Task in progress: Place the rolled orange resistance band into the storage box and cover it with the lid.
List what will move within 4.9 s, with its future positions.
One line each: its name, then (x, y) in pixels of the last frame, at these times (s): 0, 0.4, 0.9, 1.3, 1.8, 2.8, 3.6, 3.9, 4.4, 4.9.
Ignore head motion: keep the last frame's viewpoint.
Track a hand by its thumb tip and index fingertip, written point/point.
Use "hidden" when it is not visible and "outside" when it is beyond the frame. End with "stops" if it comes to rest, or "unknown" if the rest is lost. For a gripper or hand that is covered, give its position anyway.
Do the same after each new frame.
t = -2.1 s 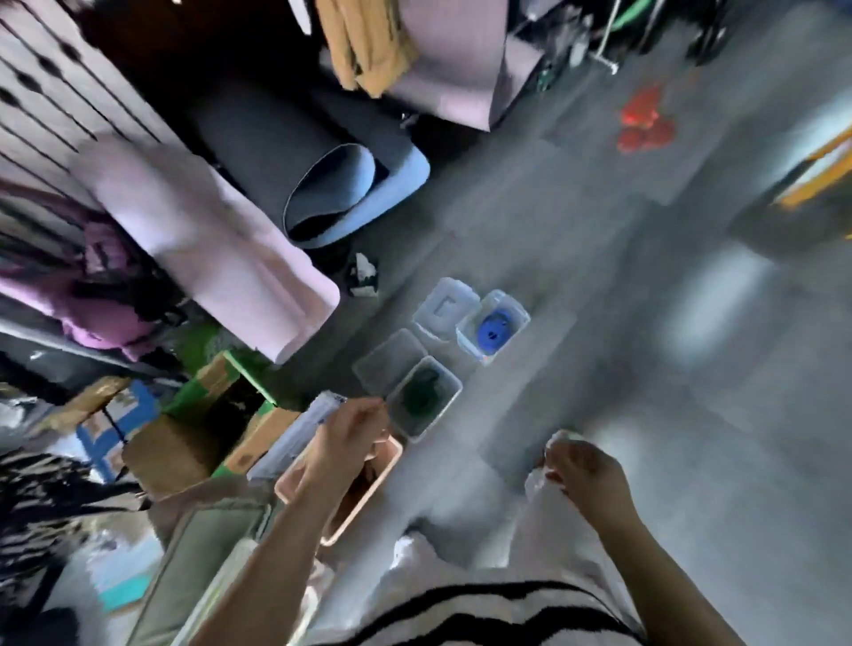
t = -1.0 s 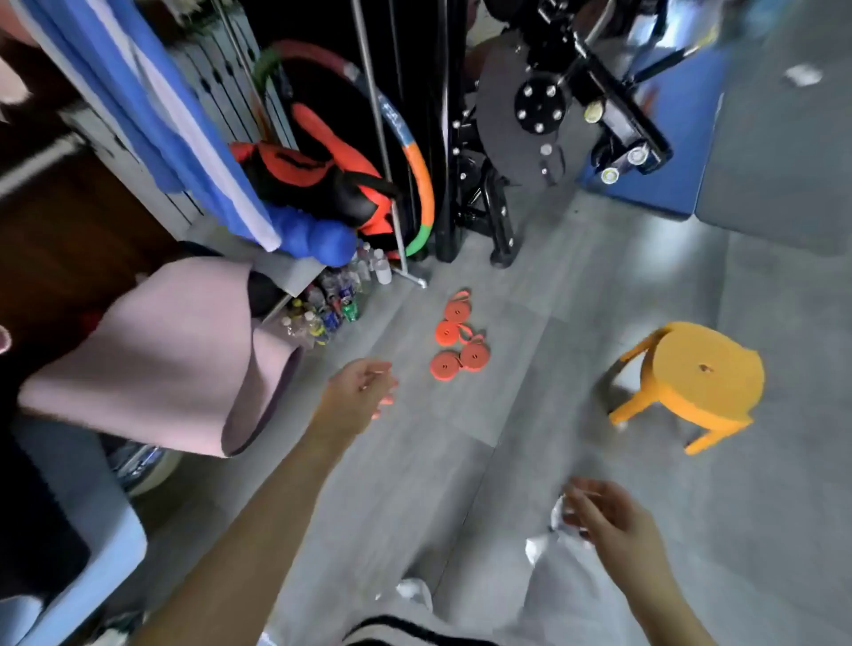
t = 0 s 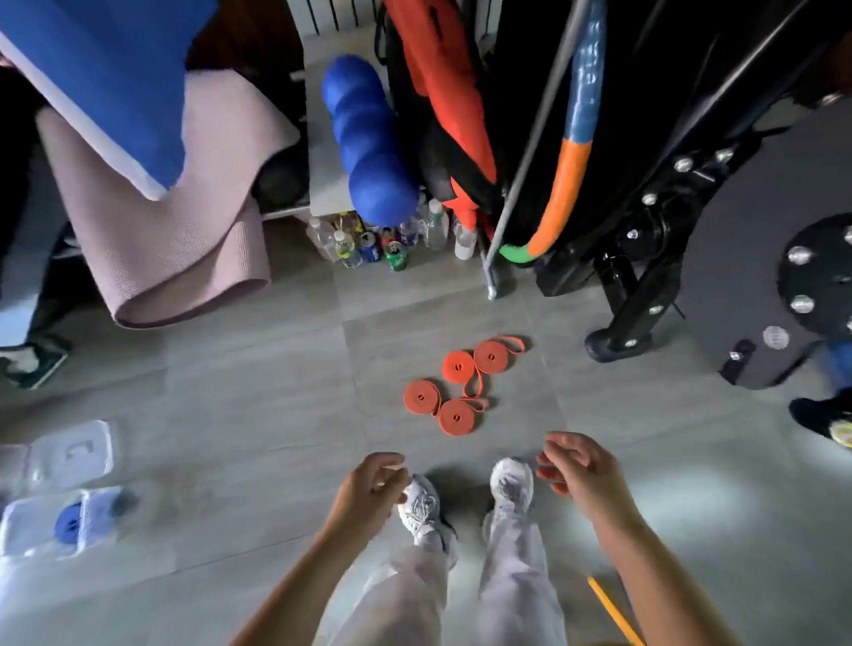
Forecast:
rolled red-orange resistance band: (457, 417) (457, 417) (454, 417) (461, 420) (438, 410) (422, 398) (449, 391) (452, 390) (491, 358) (484, 355)
rolled red-orange resistance band: (422, 397) (422, 397) (422, 397) (422, 397) (422, 397) (422, 397) (450, 393) (452, 394) (492, 361) hidden
left hand: (399, 476)/(404, 465) (443, 431)/(440, 429) (447, 427)/(441, 430) (459, 428)/(451, 431) (439, 423)/(424, 417) (413, 403)/(403, 400) (437, 386)/(434, 380) (443, 379)/(439, 377) (480, 356)/(468, 354) (456, 371)/(441, 364)
right hand: (544, 445)/(542, 442) (488, 413)/(490, 410) (461, 411)/(458, 397) (460, 401)/(457, 398) (438, 393)/(437, 388) (424, 385)/(425, 372) (453, 387)/(462, 373) (456, 389)/(466, 382) (495, 353)/(500, 344) (477, 368)/(479, 351)

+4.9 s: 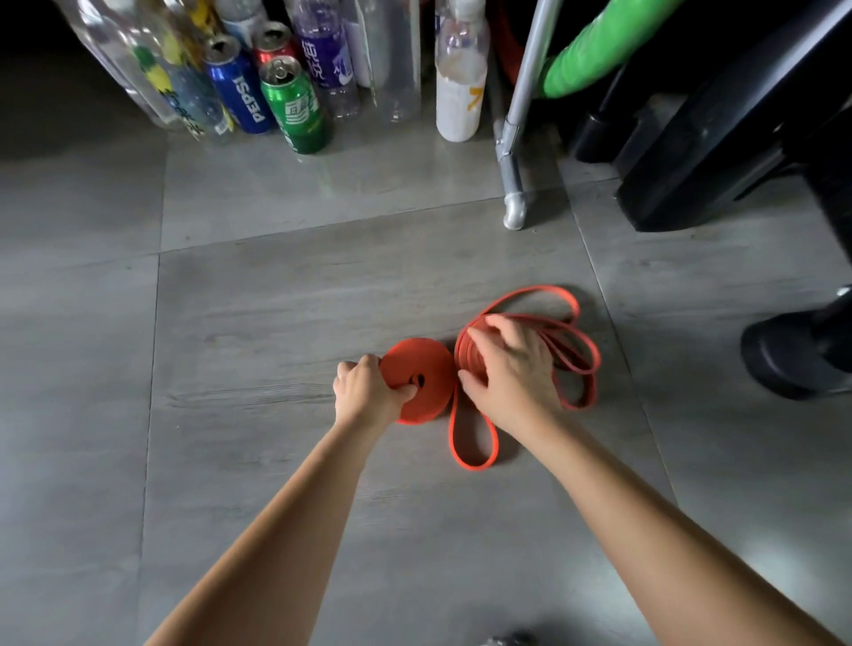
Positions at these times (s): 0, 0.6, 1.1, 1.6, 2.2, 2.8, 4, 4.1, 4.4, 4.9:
rolled red-orange resistance band: (487, 349) (519, 347) hidden hidden hidden (454, 332) hidden hidden hidden hidden
rolled bright orange resistance band: (418, 380) (424, 381) (511, 360) (511, 359) (507, 361) (455, 385) hidden hidden hidden hidden
left hand: (413, 385)/(379, 365) (408, 382)/(396, 360) (479, 369)/(443, 351) (493, 353)/(462, 353) (492, 350)/(470, 351) (444, 367)/(415, 333) unknown
right hand: (466, 384)/(475, 339) (453, 354)/(457, 329) (539, 335)/(550, 323) (486, 321)/(490, 301) (496, 334)/(539, 337) (457, 373)/(500, 350) unknown

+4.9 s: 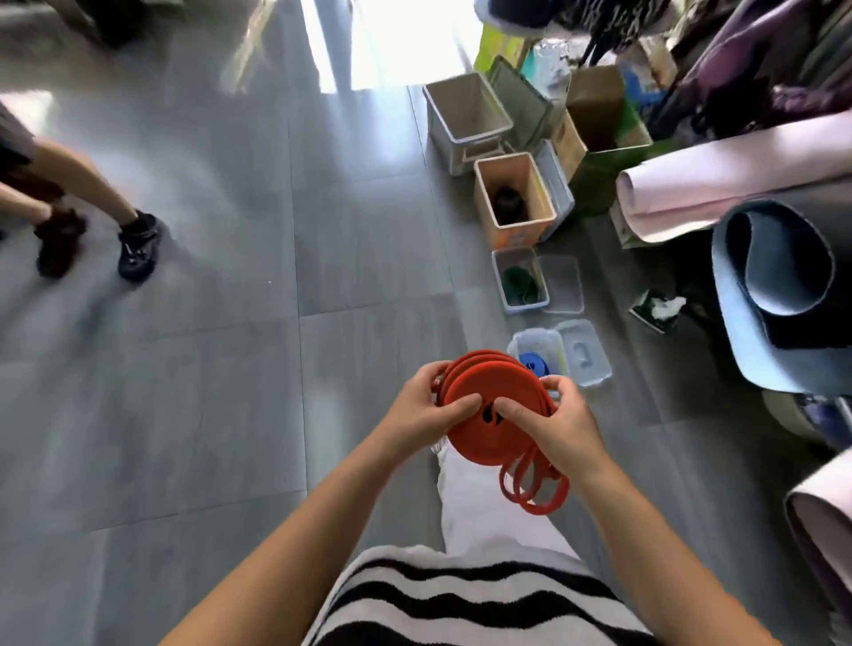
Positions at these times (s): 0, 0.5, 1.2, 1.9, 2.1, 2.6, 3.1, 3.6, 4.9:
rolled red-orange resistance band: (482, 362) (413, 74) outside hidden hidden hidden hidden hidden hidden
rolled bright orange resistance band: (490, 413) (414, 86) outside (460, 74) (464, 107) (459, 132) (458, 127) (458, 127) hidden
gray-green lid with white handle: (519, 101) (519, 101) (519, 101) (519, 101) (519, 101) (519, 101) (519, 101) (512, 100) (463, 114)
left hand: (481, 397)/(463, 364) (410, 83)/(397, 89) outside (464, 74)/(462, 76) (465, 106)/(466, 108) (459, 134)/(463, 134) (486, 72)/(487, 73) (506, 72)/(512, 68) (449, 89)/(443, 87)
right hand: (494, 402)/(529, 380) (417, 90)/(447, 91) outside (463, 76)/(473, 94) (466, 105)/(474, 126) (462, 139)/(466, 145) (485, 116)/(488, 117) (490, 115)/(493, 115) (471, 136)/(479, 150)

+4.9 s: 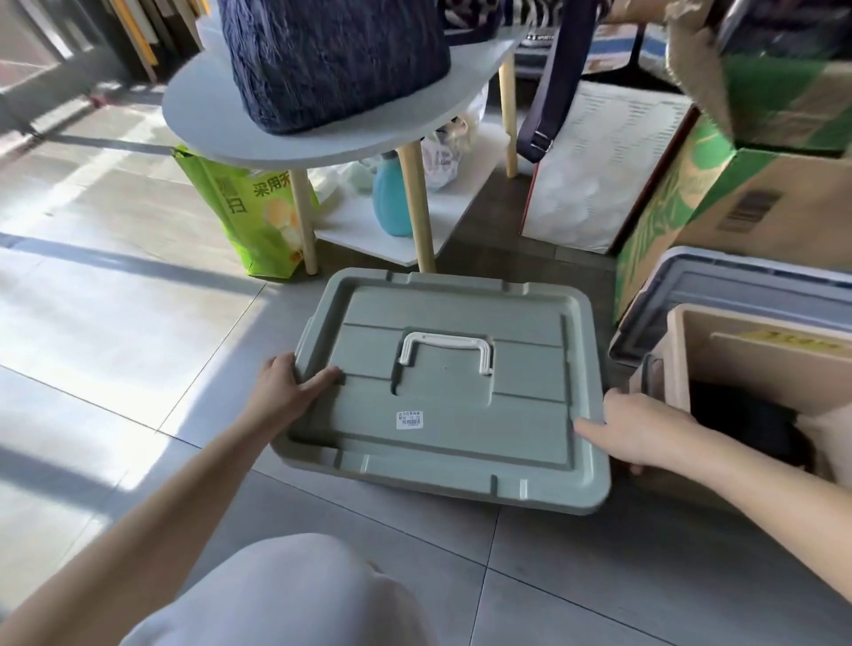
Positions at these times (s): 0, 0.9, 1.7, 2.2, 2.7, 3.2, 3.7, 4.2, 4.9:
gray-green lid with white handle: (446, 384) (437, 349) (427, 314) (478, 319) stops
blue-gray lid with handle: (739, 286) (739, 286) (739, 286) (765, 297) (722, 298) (760, 297) (786, 410) (757, 407) (744, 372)
left hand: (339, 371)/(309, 377) (318, 318)/(292, 351) (432, 290)/(418, 258) (720, 298)/(705, 251) (723, 328)/(701, 280) (685, 252)/(681, 282) (690, 389)/(678, 390) (667, 372)/(635, 395) (642, 332)/(630, 352)
right hand: (570, 414)/(611, 415) (558, 351)/(583, 360) (547, 334)/(577, 317) outside outside outside outside outside outside

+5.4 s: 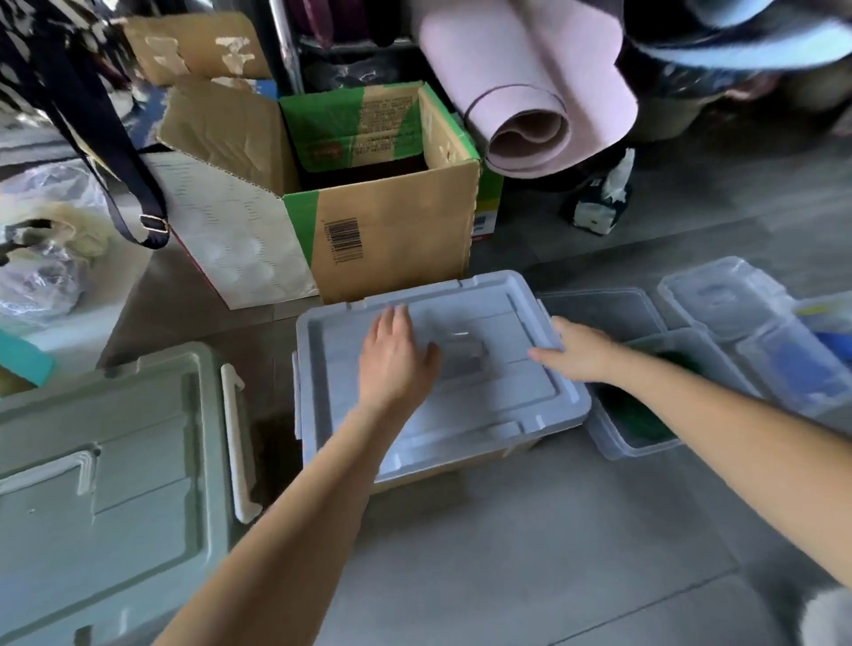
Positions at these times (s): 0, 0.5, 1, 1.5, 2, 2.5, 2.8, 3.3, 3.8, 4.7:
blue-gray lid with handle: (439, 366) (407, 375) stops
plain clear plastic lid: (606, 313) (606, 313) (606, 313) (608, 312) (580, 312) (593, 289) (634, 258) (692, 331) (666, 380) (666, 384)
left hand: (433, 337)/(402, 297) (616, 310)/(600, 277) (574, 330)/(559, 332) (579, 328)/(589, 331) (540, 341)/(535, 355) (576, 321)/(565, 303) (585, 292)/(543, 258) (635, 338)/(626, 330) (599, 390)/(573, 362) (591, 381)/(581, 403)
right hand: (527, 348)/(541, 332) (668, 312)/(700, 327) (686, 309)/(692, 313) (665, 308)/(660, 304) (654, 316)/(648, 319) (646, 302)/(637, 297) (694, 255)/(685, 253) (714, 268)/(710, 278) (688, 334)/(678, 320) (713, 349)/(724, 371)

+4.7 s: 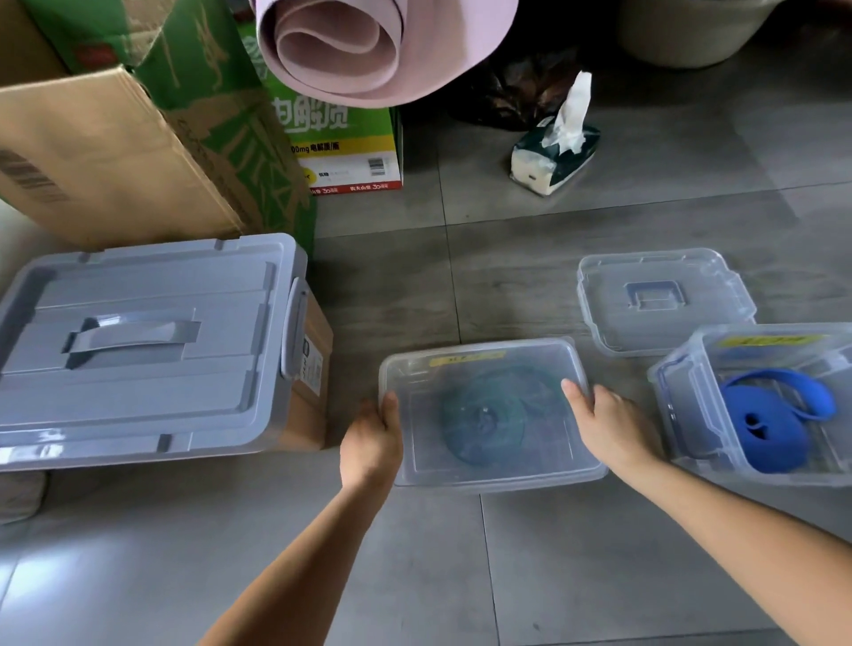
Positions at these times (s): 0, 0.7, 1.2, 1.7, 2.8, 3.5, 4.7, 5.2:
plain clear plastic lid: (487, 413) (477, 373) stops
clear lid with dark handle: (662, 298) (662, 298) (662, 298) (662, 298) (736, 203) (835, 344) (697, 352) (697, 345)
left hand: (387, 392)/(385, 414) (386, 358)/(395, 314) (452, 334)/(452, 315) (603, 311)/(588, 271) (688, 315)/(673, 221) (808, 340)/(736, 338) (643, 334)/(615, 361) (669, 318)/(627, 366)
right hand: (571, 378)/(591, 407) (548, 337)/(550, 301) (541, 352)/(550, 289) (781, 285)/(785, 285) outside outside (801, 310)/(809, 336) (817, 295)/(765, 343)

